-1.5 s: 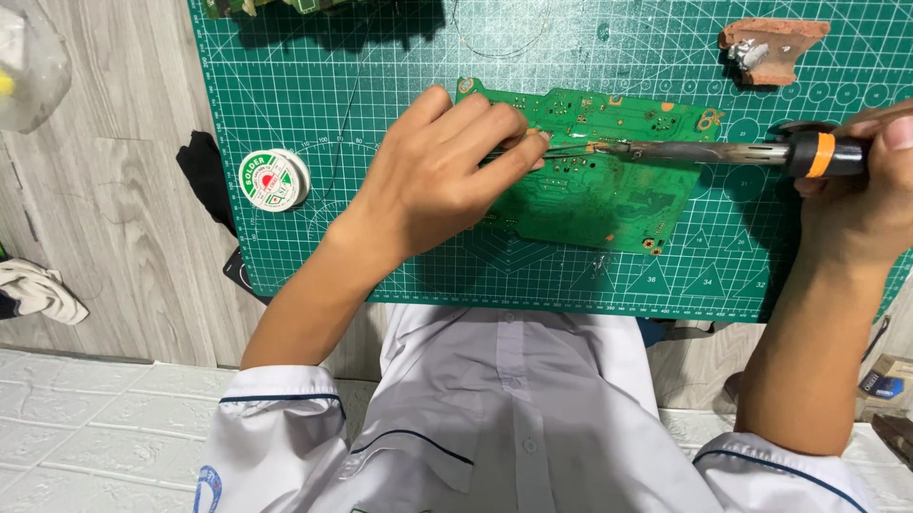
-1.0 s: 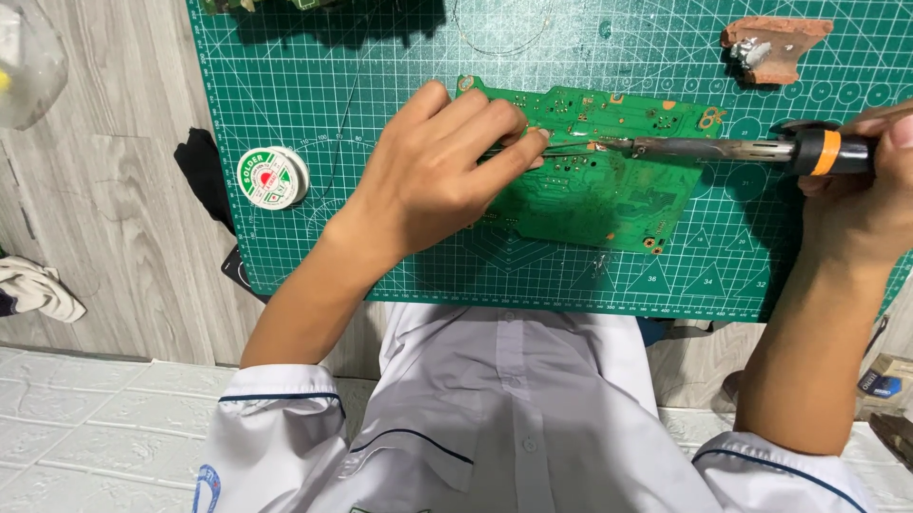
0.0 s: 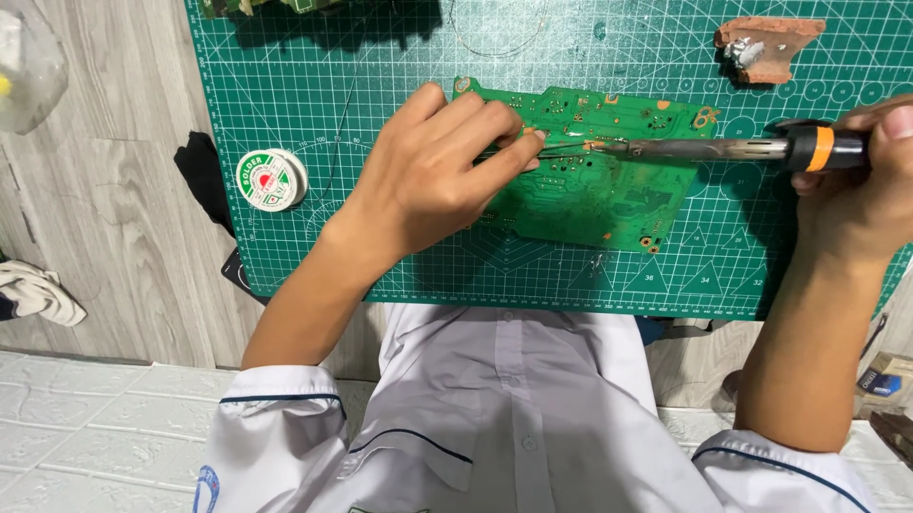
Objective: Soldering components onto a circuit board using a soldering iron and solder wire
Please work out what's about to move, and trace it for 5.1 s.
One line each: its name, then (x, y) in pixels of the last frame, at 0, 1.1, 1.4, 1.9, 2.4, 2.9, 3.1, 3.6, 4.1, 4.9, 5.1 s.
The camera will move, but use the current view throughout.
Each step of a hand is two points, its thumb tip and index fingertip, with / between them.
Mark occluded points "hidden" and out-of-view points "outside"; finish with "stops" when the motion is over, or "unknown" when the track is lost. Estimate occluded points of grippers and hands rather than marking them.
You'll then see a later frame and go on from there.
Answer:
soldering iron with black and orange handle: (785, 148) (781, 153) (775, 164) (756, 115) (782, 99) (769, 106) (769, 108) (782, 116) (795, 134) (801, 134) (805, 134)
metal tweezers: (555, 151) (552, 153) (553, 151) (555, 137) (564, 120) (556, 126) (556, 127) (551, 139) (560, 149) stops
left hand: (532, 144)/(532, 138) (533, 146)/(533, 139) (533, 145)/(533, 138) (533, 142)/(537, 121) (541, 125)/(545, 107) (531, 129)/(535, 112) (531, 132)/(534, 115) (530, 147)/(531, 128) (537, 151)/(537, 138) stops
right hand: (902, 121)/(866, 130) (895, 124)/(859, 131) (874, 152)/(857, 154) (838, 89)/(851, 89) (872, 71)/(886, 72) (859, 73)/(870, 72) (861, 75)/(871, 74) (886, 79)/(883, 86) outside/(905, 110) outside/(912, 112) outside

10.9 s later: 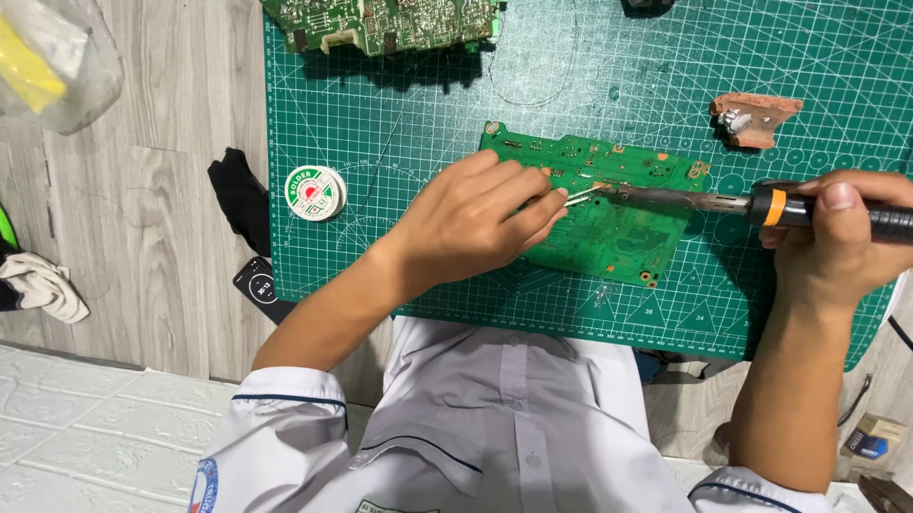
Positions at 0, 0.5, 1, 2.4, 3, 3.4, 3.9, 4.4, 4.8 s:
soldering iron with black and orange handle: (750, 205) (763, 208) (767, 208) (767, 210) (769, 213) stops
left hand: (558, 200)/(557, 196) (550, 197)/(543, 201) (544, 199)/(538, 201) (540, 195)/(555, 186) (537, 188)/(550, 178) stops
right hand: (839, 187)/(832, 191) (858, 193)/(842, 197) (864, 191)/(844, 194) (862, 196)/(844, 196) (862, 194)/(845, 198) (867, 201)/(849, 202) stops

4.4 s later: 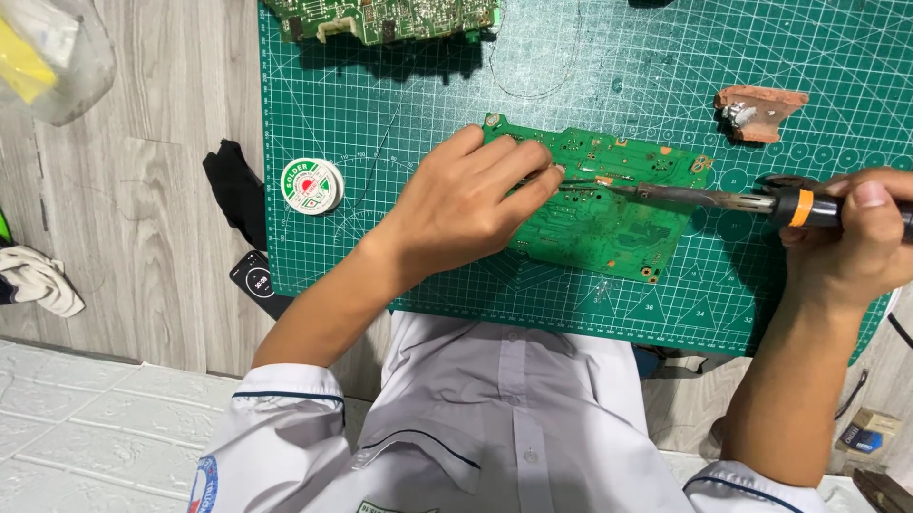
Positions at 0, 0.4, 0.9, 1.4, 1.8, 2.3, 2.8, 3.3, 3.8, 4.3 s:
metal tweezers: (571, 185) (571, 186) (571, 185) (570, 187) (568, 188) (570, 209) stops
left hand: (542, 176)/(553, 168) (540, 176)/(555, 169) (538, 177)/(553, 169) (538, 180)/(554, 168) (541, 182)/(549, 175) (544, 204)/(550, 196) stops

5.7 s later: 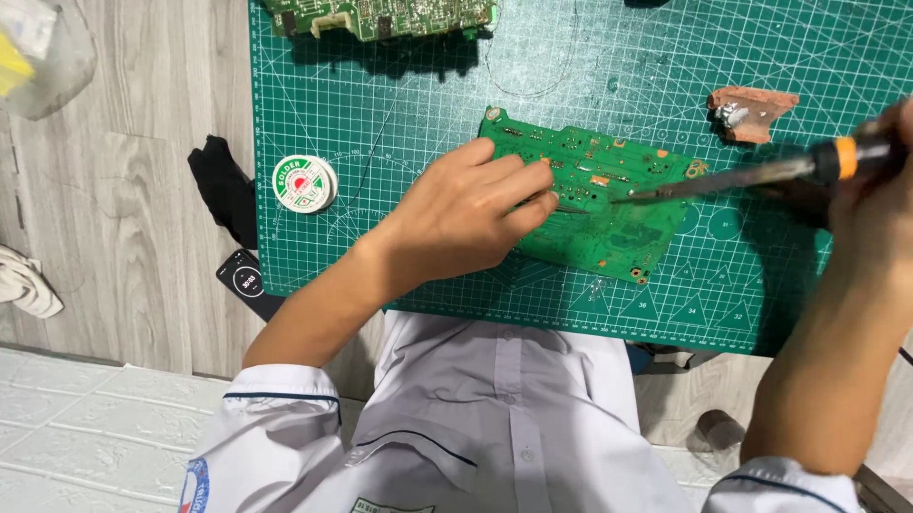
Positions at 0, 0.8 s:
soldering iron with black and orange handle: (815, 162) (802, 136)
metal tweezers: (565, 211) (567, 186)
left hand: (541, 202)/(545, 197) (540, 177)/(546, 172)
right hand: outside/(894, 127) (911, 82)/(879, 85)

